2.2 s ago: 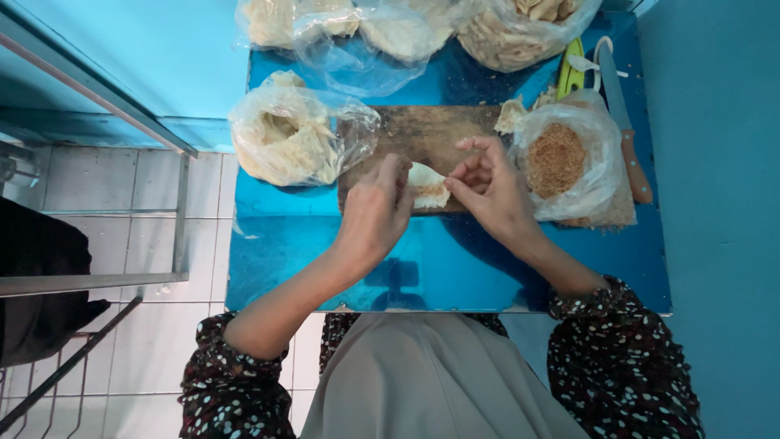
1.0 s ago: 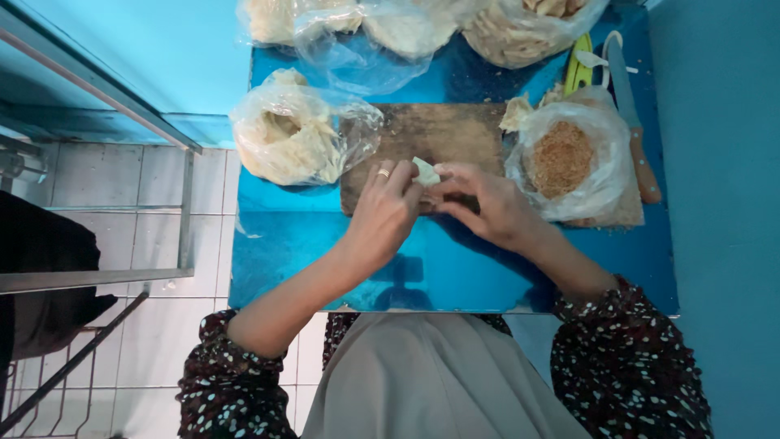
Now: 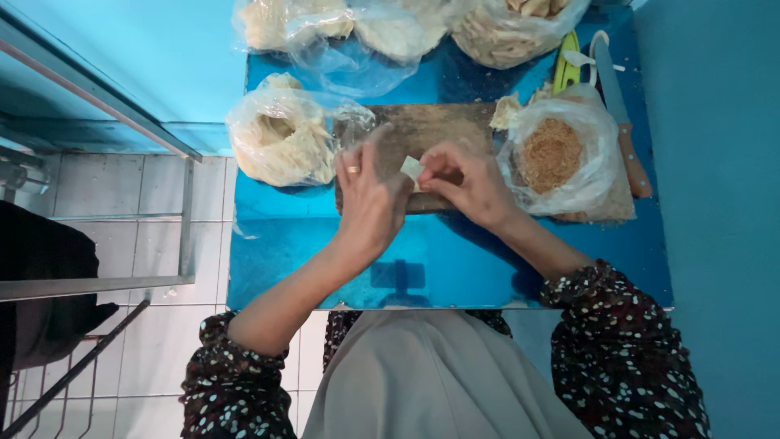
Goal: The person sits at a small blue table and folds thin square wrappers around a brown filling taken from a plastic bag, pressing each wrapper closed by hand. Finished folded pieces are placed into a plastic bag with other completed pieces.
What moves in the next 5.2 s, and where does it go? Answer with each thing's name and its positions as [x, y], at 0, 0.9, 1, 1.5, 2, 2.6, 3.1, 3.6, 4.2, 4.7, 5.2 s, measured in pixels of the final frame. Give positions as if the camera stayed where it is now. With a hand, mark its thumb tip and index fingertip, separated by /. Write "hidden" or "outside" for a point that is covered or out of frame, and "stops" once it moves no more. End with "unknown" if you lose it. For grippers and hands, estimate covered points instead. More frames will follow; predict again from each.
thin wrapper with brown filling: [413, 174] [415, 168] [416, 168] [415, 165] [412, 160] [410, 156] [402, 149] hidden hidden hidden hidden
small stack of pale wrappers: hidden hidden hidden hidden hidden hidden hidden hidden hidden [337, 65] [454, 137]
left hand: [408, 190]/[406, 187] [406, 177]/[404, 166] [407, 174]/[407, 160] [406, 176]/[401, 168] [406, 169]/[403, 162] [373, 134]/[377, 91] [361, 130]/[379, 92] [431, 194]/[446, 168] [428, 187]/[447, 176] [398, 163]/[411, 138] [349, 121]/[349, 102]
right hand: [427, 186]/[427, 165] [429, 185]/[429, 170] [428, 185]/[429, 167] [427, 181]/[430, 160] [422, 168]/[423, 159] [414, 142]/[410, 121] [410, 156]/[396, 122] unknown

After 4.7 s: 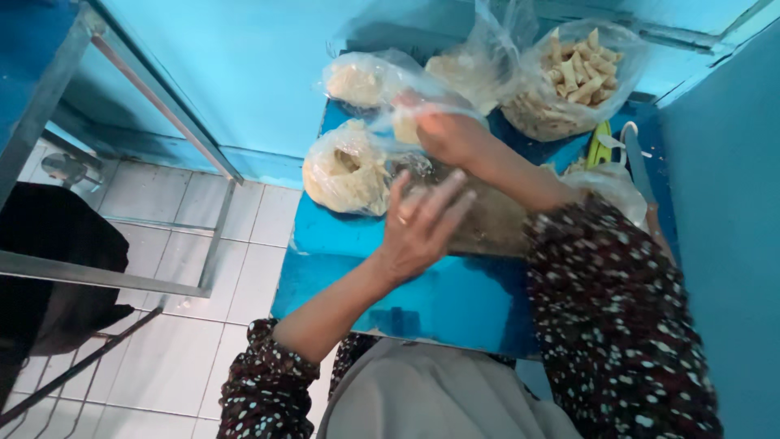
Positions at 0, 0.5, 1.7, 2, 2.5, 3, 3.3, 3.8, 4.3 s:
small stack of pale wrappers: [408, 124] [495, 197] [462, 218] [481, 232] [482, 227] [459, 211] [469, 212] [467, 221] [432, 189]
left hand: [447, 213]/[465, 192] [413, 171]/[420, 156] [448, 213]/[462, 214] [455, 225]/[470, 220] [466, 240]/[474, 227] [450, 214]/[459, 211] [445, 214]/[464, 215] [448, 227]/[452, 217] [408, 200]/[411, 187]
right hand: [409, 122]/[384, 92] [510, 189]/[500, 161] [487, 238]/[480, 197] [499, 220]/[498, 182] [484, 228]/[493, 184] [497, 213]/[511, 177] [479, 223]/[485, 199] [506, 198]/[514, 172] [494, 198]/[501, 183]

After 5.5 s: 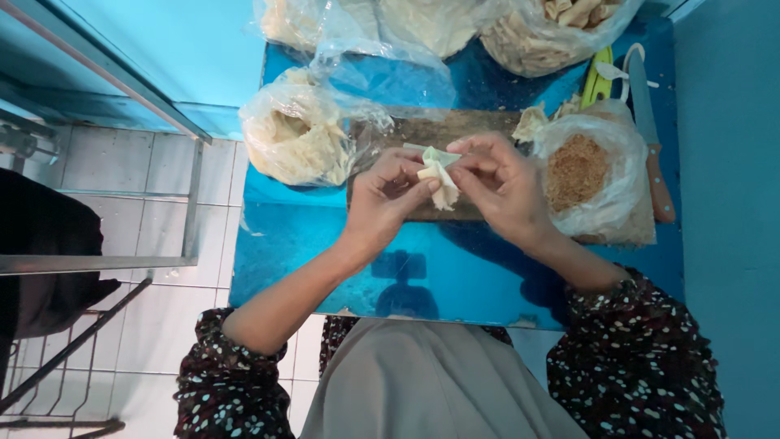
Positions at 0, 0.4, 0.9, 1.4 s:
small stack of pale wrappers: [438, 180] [427, 176] [380, 158] [379, 156]
single thin pale wrapper: hidden [458, 155] [453, 168] [437, 189]
left hand: [434, 186]/[433, 179] [418, 177]/[418, 176] [357, 152]/[361, 134] [357, 149]/[358, 132]
right hand: [459, 169]/[461, 142] [463, 166]/[474, 122] [447, 179]/[451, 159] [428, 147]/[430, 121]

